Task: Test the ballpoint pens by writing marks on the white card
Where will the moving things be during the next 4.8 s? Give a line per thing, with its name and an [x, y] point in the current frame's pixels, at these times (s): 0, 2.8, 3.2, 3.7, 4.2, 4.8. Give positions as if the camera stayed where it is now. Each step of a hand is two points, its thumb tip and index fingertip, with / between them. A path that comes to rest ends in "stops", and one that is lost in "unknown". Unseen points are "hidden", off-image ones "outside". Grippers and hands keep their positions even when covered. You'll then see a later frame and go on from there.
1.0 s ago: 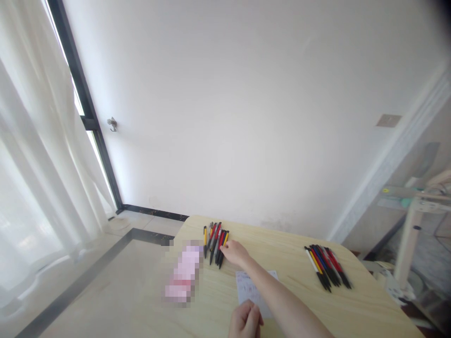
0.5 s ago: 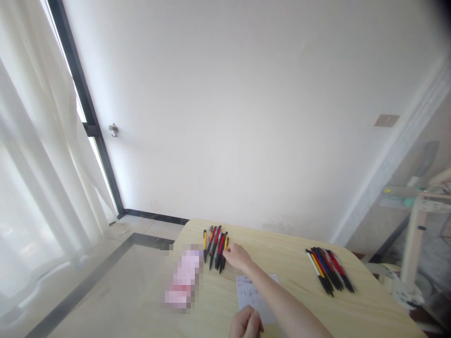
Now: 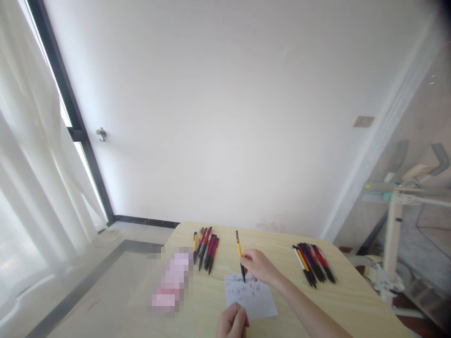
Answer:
yellow ballpoint pen with black grip: [240, 255] [286, 305] stops
left hand: [244, 305]/[246, 326] [253, 315]/[250, 335] stops
right hand: [244, 259]/[244, 268] [286, 312]/[284, 324] stops

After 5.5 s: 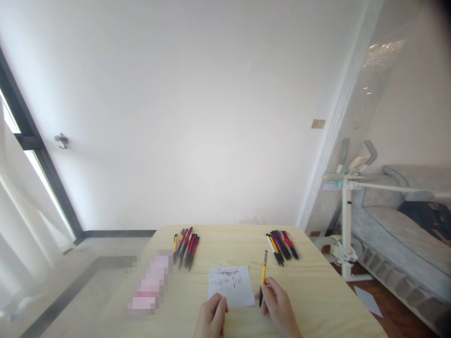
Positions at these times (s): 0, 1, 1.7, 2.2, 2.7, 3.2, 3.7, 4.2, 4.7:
yellow ballpoint pen with black grip: [263, 278] [257, 274] [255, 277] [250, 279] [223, 305] [216, 304] stops
left hand: [226, 298]/[227, 316] [226, 298]/[225, 315] [226, 298]/[226, 316] [227, 297]/[227, 315] [223, 296]/[228, 313] [217, 291]/[219, 320] [217, 293]/[218, 326] [219, 295]/[216, 325] [218, 294]/[214, 324]
right hand: [262, 284]/[261, 293] [261, 283]/[258, 285] [263, 281]/[257, 285] [258, 283]/[253, 287] [237, 302]/[236, 316] [237, 302]/[236, 323] [233, 303]/[237, 335] [232, 305]/[238, 334] [231, 308]/[237, 337]

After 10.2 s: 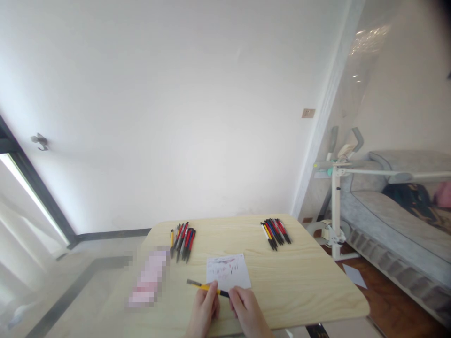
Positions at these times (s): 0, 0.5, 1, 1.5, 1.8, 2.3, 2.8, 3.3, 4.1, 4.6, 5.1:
right hand: [231, 289]/[233, 312] [231, 289]/[232, 312] [230, 290]/[231, 311] [229, 292]/[229, 308] [229, 293]/[228, 307] [228, 295]/[228, 303] [233, 288]/[228, 306] [232, 290]/[231, 309] [230, 293]/[228, 301] [232, 289]/[230, 308] [231, 290]/[229, 306]

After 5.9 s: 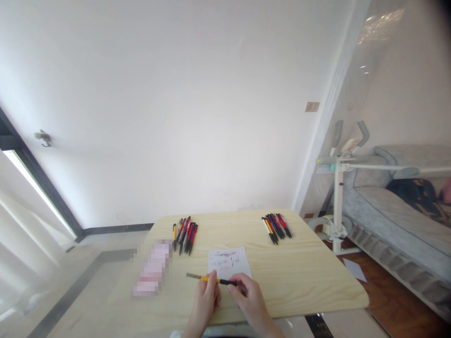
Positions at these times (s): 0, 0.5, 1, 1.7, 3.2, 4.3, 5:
right hand: [229, 286]/[228, 285] [233, 280]/[230, 296] [232, 284]/[228, 290] [229, 286]/[228, 284] [232, 283]/[228, 287] [233, 280]/[229, 285] [232, 283]/[229, 295]

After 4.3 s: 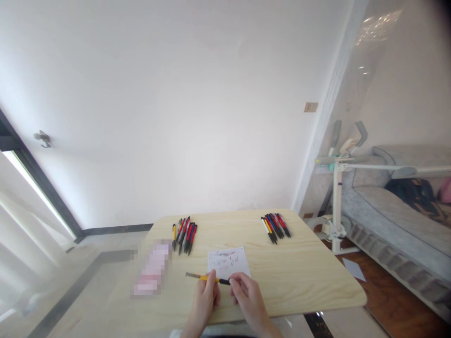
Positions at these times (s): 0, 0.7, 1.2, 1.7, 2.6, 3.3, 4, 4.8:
right hand: [232, 279]/[228, 284] [231, 282]/[228, 294] [229, 286]/[227, 284] [230, 287]/[230, 282] [231, 282]/[227, 288] [230, 286]/[228, 284] stops

